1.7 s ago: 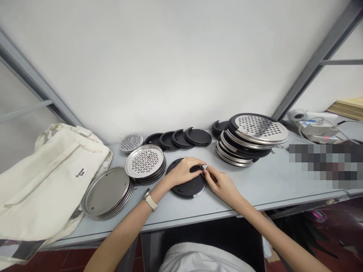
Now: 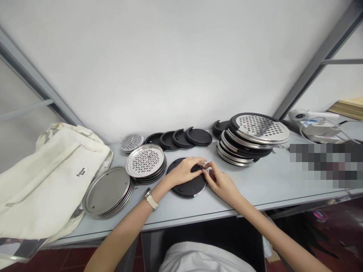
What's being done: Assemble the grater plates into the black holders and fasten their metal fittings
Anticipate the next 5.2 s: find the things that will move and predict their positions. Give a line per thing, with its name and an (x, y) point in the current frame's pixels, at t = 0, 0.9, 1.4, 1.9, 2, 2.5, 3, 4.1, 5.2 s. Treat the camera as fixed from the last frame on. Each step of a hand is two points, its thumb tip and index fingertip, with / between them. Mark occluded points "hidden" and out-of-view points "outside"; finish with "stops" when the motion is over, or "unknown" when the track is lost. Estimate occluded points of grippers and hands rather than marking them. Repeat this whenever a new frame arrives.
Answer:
left hand: (203, 171)/(209, 162) (203, 172)/(208, 163) (203, 171)/(210, 165) (203, 171)/(208, 168) (203, 171)/(208, 168) (201, 171)/(198, 168) (203, 175)/(200, 174) stops
right hand: (205, 173)/(205, 171) (205, 175)/(208, 175) (205, 171)/(210, 177) (205, 174)/(208, 175) (205, 174)/(209, 176) (208, 171)/(211, 177) (207, 171)/(208, 177) (207, 174)/(207, 179) (209, 170)/(205, 168)

